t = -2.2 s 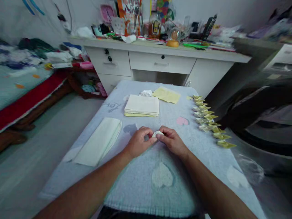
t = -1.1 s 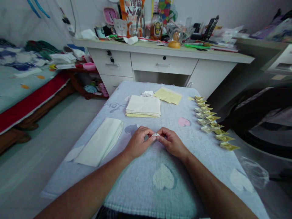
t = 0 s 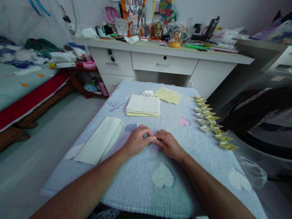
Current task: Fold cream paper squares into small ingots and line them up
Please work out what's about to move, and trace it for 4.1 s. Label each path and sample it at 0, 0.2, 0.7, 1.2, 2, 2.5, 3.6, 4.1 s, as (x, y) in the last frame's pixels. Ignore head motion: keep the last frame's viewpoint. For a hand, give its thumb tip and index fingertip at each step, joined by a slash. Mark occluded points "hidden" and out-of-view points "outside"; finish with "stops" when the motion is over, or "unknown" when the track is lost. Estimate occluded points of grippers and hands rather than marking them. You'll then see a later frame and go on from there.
left hand: (154, 137)/(152, 140) (155, 137)/(153, 140) (153, 136)/(153, 136) (153, 136)/(154, 137) (150, 136)/(152, 138) (148, 128)/(148, 131) (154, 135)/(154, 136) (155, 136)/(154, 138)
right hand: (150, 141)/(155, 146) (151, 140)/(155, 145) (153, 138)/(154, 138) (156, 138)/(155, 135) (162, 137)/(159, 137) (161, 138)/(159, 136) (157, 136)/(158, 132) (156, 137)/(156, 140)

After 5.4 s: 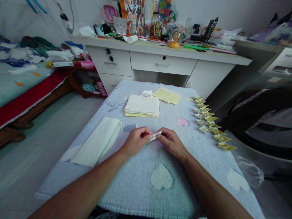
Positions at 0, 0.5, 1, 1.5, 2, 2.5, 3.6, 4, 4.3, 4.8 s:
left hand: (153, 136)/(152, 138) (154, 134)/(151, 135) (153, 133)/(152, 136) (155, 135)/(153, 137) (155, 134)/(153, 137) (155, 133)/(153, 136) (156, 135)/(152, 135) (157, 137)/(152, 135) (156, 135)/(156, 128) (156, 134)/(156, 133)

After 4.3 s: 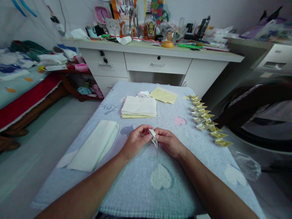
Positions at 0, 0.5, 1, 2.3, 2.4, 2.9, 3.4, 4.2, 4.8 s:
folded cream paper ingot: (154, 137) (153, 137) (153, 138) (151, 133) (151, 134) (153, 136) (153, 135) (153, 132) (152, 132)
left hand: (153, 135)/(153, 129) (153, 135)/(153, 133) (155, 140)/(152, 134) (153, 136)/(149, 134) (153, 136)/(149, 134) (152, 135)/(152, 135) (152, 136)/(151, 134) (153, 137)/(151, 134) (151, 134)/(148, 131)
right hand: (155, 137)/(153, 138) (154, 140)/(152, 139) (155, 138)/(152, 139) (153, 138)/(155, 133) (154, 135)/(155, 134) (155, 134)/(157, 134) (156, 132)/(157, 134) (154, 136)/(156, 130) (159, 137)/(162, 136)

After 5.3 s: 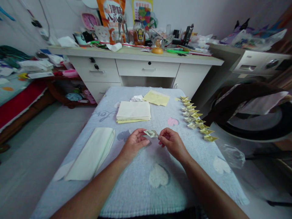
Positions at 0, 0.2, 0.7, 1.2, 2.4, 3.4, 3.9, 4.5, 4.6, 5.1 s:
folded cream paper ingot: (151, 134) (162, 137) (196, 134) (194, 134) hidden (194, 132) stops
cream paper sheet with handwriting: (134, 110) (134, 110) (134, 110) (134, 110) (134, 110) (133, 108) (142, 119) (151, 123) (147, 127) (148, 133)
left hand: (150, 141)/(146, 132) (150, 141)/(147, 133) (148, 140)/(147, 134) (148, 141)/(147, 136) (148, 140)/(148, 137) (140, 134)/(140, 134) (136, 131)/(123, 122) (140, 131)/(136, 123) stops
right hand: (157, 137)/(160, 137) (169, 137)/(171, 138) (203, 134)/(202, 134) (203, 131)/(202, 132) (175, 132)/(174, 131) (142, 116)/(141, 115) (158, 122)/(156, 122) (160, 131)/(159, 130) (160, 132)/(159, 130) (163, 136)/(159, 126)

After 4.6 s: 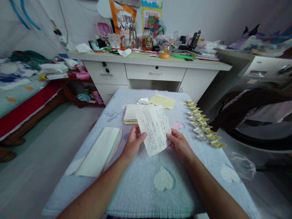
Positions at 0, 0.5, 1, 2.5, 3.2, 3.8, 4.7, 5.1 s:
cream paper sheet with handwriting: (154, 130) (154, 135) (154, 136) (157, 137) stops
left hand: (147, 132)/(144, 125) (147, 133)/(143, 126) (144, 137)/(141, 126) (148, 141)/(151, 140) (147, 142)/(150, 136) (147, 141)/(149, 134) (152, 145)/(151, 134) (152, 145)/(150, 134)
right hand: (166, 134)/(165, 133) (169, 139)/(165, 128) (169, 139)/(166, 138) stops

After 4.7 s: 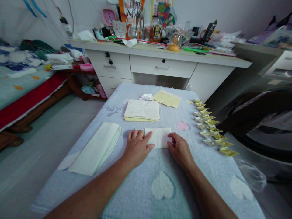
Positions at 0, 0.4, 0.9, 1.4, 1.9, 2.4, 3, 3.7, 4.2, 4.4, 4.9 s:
left hand: (153, 145)/(153, 134) (153, 145)/(152, 133) (153, 144)/(152, 133) (152, 145)/(154, 134) (151, 146)/(158, 145) (152, 145)/(151, 139) (145, 145)/(145, 137) (150, 145)/(145, 130) (150, 145)/(150, 126) (149, 143)/(152, 129) (146, 136)/(144, 124)
right hand: (170, 142)/(168, 137) (170, 142)/(168, 137) (170, 142)/(168, 137) (170, 142)/(168, 137) (172, 143)/(168, 136) (155, 144)/(161, 138) (170, 145)/(174, 127) (165, 141)/(171, 126) (167, 139)/(169, 127) (167, 139)/(173, 124) (168, 139)/(172, 125)

